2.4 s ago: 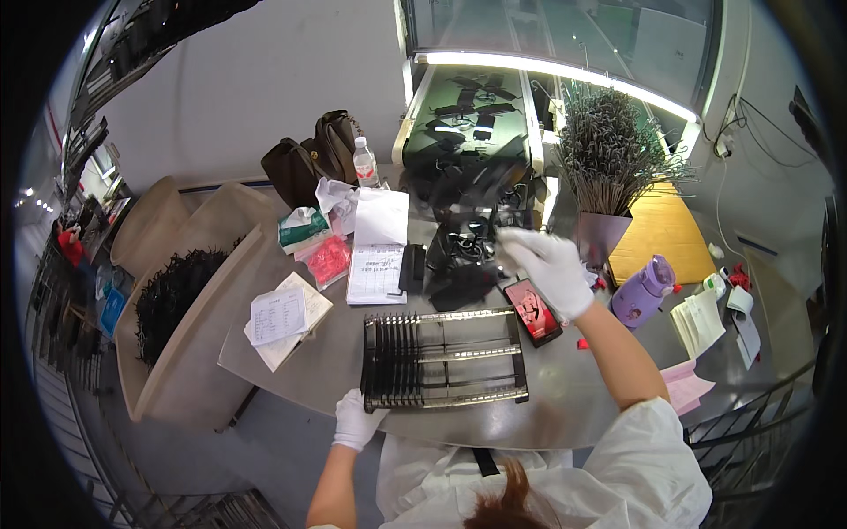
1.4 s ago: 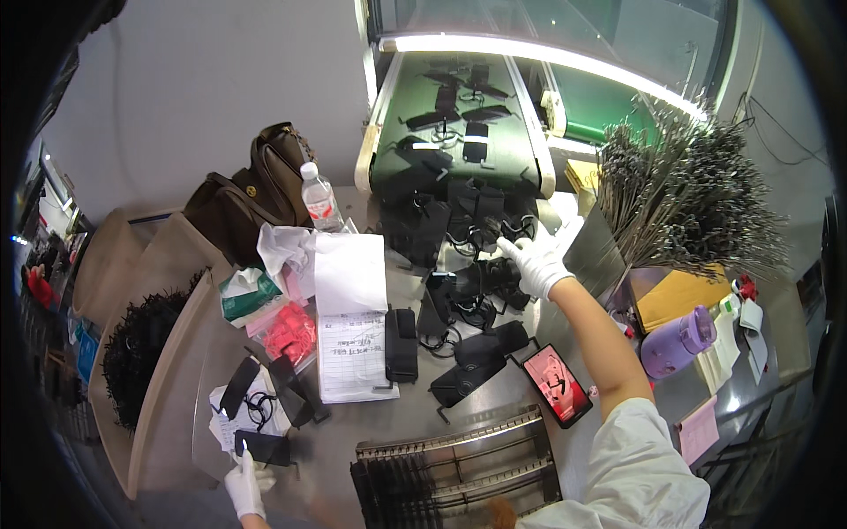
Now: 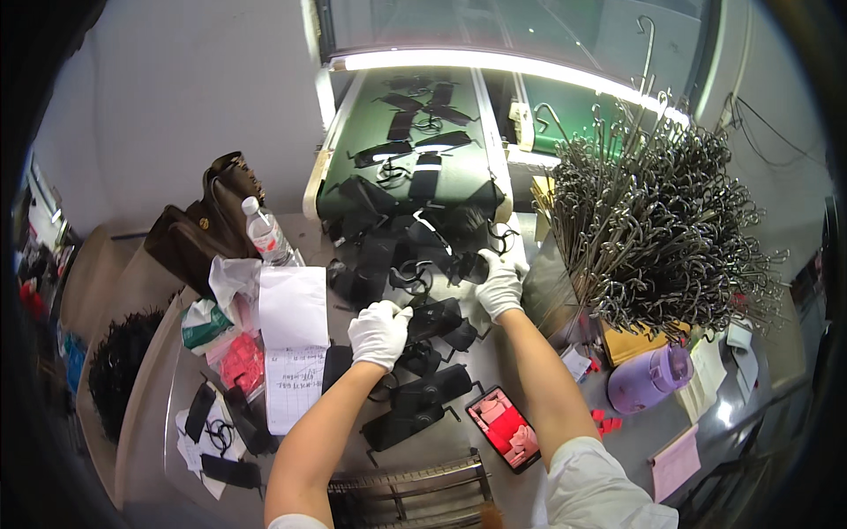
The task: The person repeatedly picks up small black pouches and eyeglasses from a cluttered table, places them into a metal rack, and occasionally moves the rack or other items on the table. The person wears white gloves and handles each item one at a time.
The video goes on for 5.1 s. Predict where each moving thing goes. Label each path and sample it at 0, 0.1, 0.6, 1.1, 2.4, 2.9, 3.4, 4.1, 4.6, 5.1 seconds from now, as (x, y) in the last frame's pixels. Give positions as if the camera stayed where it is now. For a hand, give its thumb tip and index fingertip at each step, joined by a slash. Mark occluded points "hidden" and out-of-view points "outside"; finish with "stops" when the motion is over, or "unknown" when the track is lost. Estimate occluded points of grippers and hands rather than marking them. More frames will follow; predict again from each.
bunch of dark lenses on sprues: (417, 258) (418, 255) (399, 331) (196, 424) (213, 437) (222, 442) stops
black sprue with dark lenses: hidden hidden hidden hidden (334, 317) (350, 296) (325, 275) outside outside hidden
left hand: (409, 311)/(396, 315) (402, 311)/(391, 318) (381, 304)/(388, 312) (216, 451)/(221, 451) (201, 493)/(217, 474) (218, 507)/(220, 500) (203, 512)/(190, 508) outside outside outside
right hand: (489, 282)/(485, 252) (485, 273)/(483, 240) (453, 405)/(415, 364) (250, 463)/(207, 430) (271, 445)/(276, 444) (377, 283)/(389, 266) (365, 249)/(365, 239) outside/(407, 502) (388, 524)/(384, 494) outside

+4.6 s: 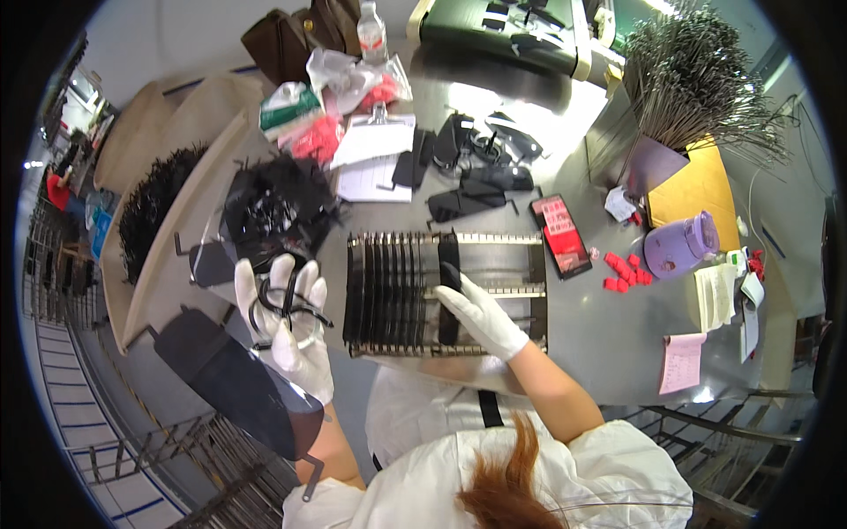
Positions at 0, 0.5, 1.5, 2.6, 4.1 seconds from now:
black sprue with dark lenses: (285, 302) (370, 396) (381, 343) hidden hidden
left hand: (277, 323)/(242, 267) (313, 375)/(388, 325) (329, 336)/(403, 314) (361, 281)/(350, 259) (413, 273)/(361, 205)
right hand: (444, 290)/(440, 268) (417, 367)/(420, 268) (429, 314)/(464, 248) (450, 298)/(464, 266) (475, 293)/(474, 229)

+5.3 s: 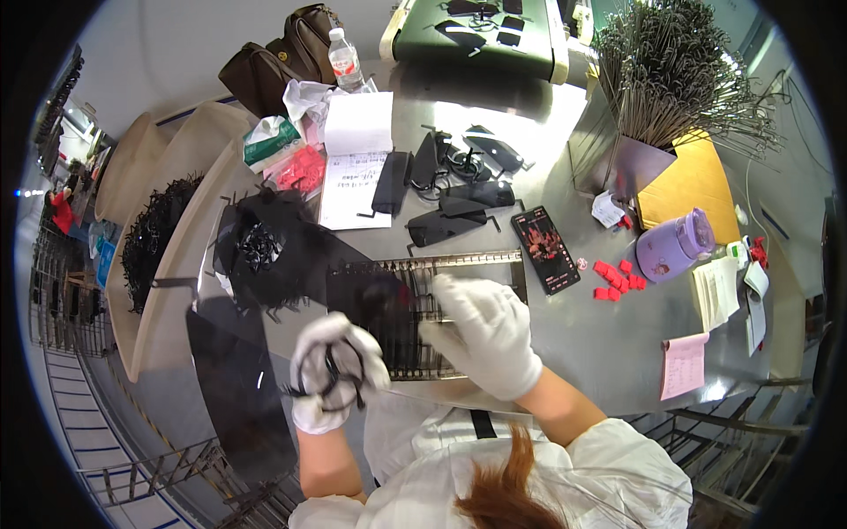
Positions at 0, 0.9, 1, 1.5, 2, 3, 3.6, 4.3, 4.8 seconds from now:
black sprue with dark lenses: (331, 374) (367, 370) (377, 377) (334, 397) hidden hidden hidden hidden hidden
black sprue with dark lenses: (463, 164) (463, 164) (463, 164) (463, 164) (463, 164) (461, 168) (482, 110) (408, 321) (327, 322)
left hand: (324, 383)/(340, 313) (306, 359)/(397, 333) (338, 369)/(404, 339) (324, 375)/(297, 346) (234, 315)/(194, 295) (477, 335)/(451, 285) (367, 287)/(333, 258) (434, 322)/(399, 269) (299, 338)/(291, 273)
right hand: (422, 334)/(440, 266) (446, 330)/(451, 291) (435, 332)/(464, 295) (474, 392)/(443, 314) (480, 309)/(470, 291) (463, 162)/(469, 160) (473, 118)/(476, 112) (474, 305)/(468, 253) (469, 322)/(470, 289)

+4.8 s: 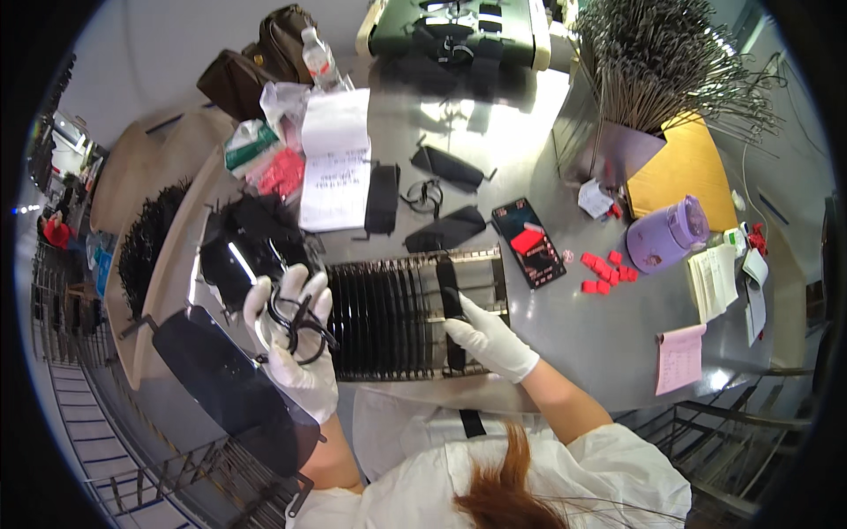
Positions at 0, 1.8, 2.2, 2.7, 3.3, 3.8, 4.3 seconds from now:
smartphone: (528, 243) (600, 183) (592, 179) stops
black sprue with dark lenses: (296, 328) (303, 328) (373, 379) (302, 390) (349, 380) (386, 419) hidden
left hand: (265, 346)/(261, 281) (268, 331)/(266, 282) (375, 390)/(389, 331) (253, 391)/(330, 385) (316, 369)/(380, 339) (397, 420)/(391, 400) (213, 324)/(180, 310)
right hand: (446, 322)/(449, 286) (581, 166)/(634, 164) (483, 296)/(487, 217) (486, 309)/(472, 284) (434, 330)/(455, 283) (437, 416)/(387, 376) (482, 292)/(474, 283)

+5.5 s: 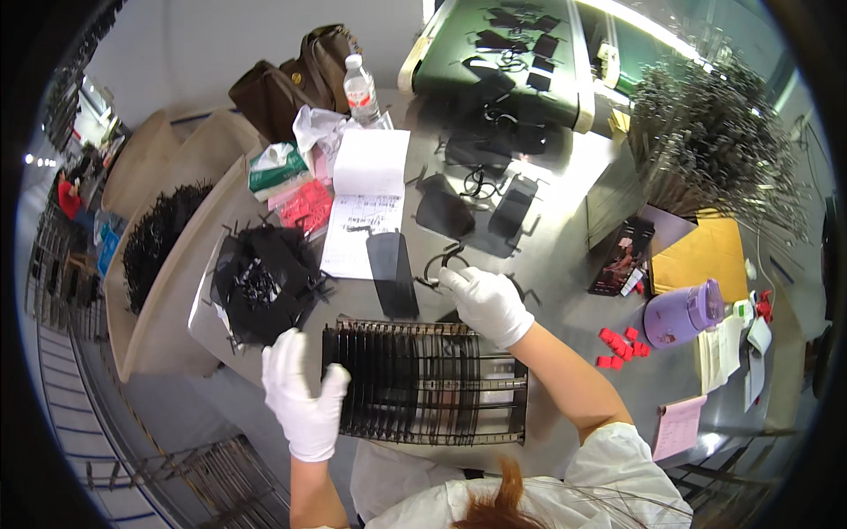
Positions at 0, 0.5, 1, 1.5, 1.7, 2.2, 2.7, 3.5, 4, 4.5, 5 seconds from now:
black sprue with dark lenses: (446, 271) (423, 453) (320, 439) (365, 430) (385, 455) (380, 513) (425, 463) hidden hidden hidden hidden
black sprue with dark lenses: (480, 185) (480, 185) (480, 185) (480, 185) (480, 185) (480, 185) (480, 185) (480, 185) (480, 185) (462, 255) (447, 322)
left hand: (340, 370)/(304, 340) (435, 451)/(404, 386) (310, 457)/(300, 333) (348, 457)/(337, 345) (372, 469)/(385, 384) (365, 491)/(436, 481) (358, 437)/(449, 430) (139, 368)/(87, 373) (390, 373)/(354, 335) (375, 366)/(347, 345) (351, 376)/(343, 332)
right hand: (455, 278)/(447, 273) (448, 417)/(457, 373) (535, 375)/(536, 338) (467, 400)/(502, 351) (467, 414)/(511, 350) (523, 400)/(505, 371) (474, 400)/(507, 358) (528, 373)/(521, 340) (485, 394)/(516, 344) (454, 257)/(453, 247) (467, 325)/(456, 315)

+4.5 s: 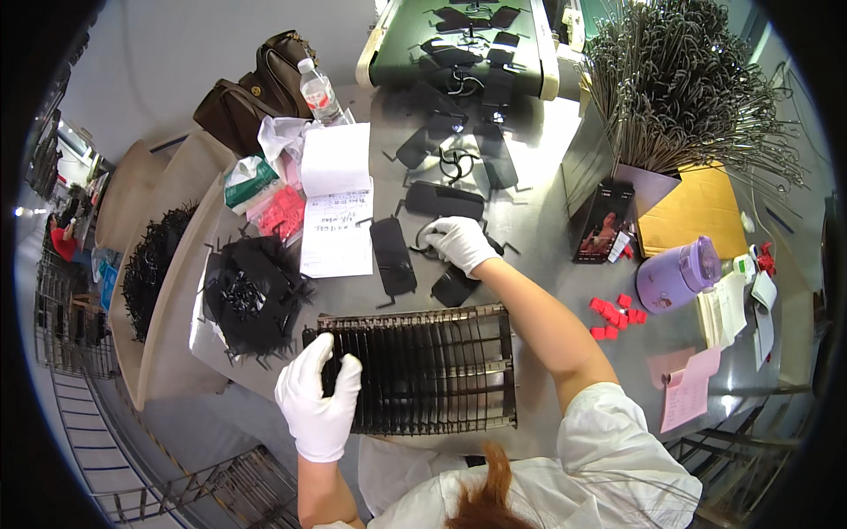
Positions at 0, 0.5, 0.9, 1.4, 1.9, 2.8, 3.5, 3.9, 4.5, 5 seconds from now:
black sprue with dark lenses: (434, 241) (421, 378) (520, 519) (352, 427) (342, 466) (438, 490) (481, 510) hidden hidden hidden
left hand: (350, 362)/(322, 344) (317, 374)/(305, 332) (472, 419)/(440, 378) (312, 423)/(301, 336) (325, 462)/(321, 364) (332, 450)/(436, 425) (427, 450)/(416, 436) (183, 383)/(151, 378) (257, 353)/(241, 344) (327, 390)/(327, 368)
right hand: (428, 243)/(426, 233) (420, 313)/(403, 305) (461, 391)/(458, 323) (511, 352)/(501, 334) (480, 384)/(517, 328) (507, 368)/(511, 334) (518, 416)/(524, 355) (525, 359)/(528, 328) (529, 333)/(563, 301) (477, 306)/(488, 285)

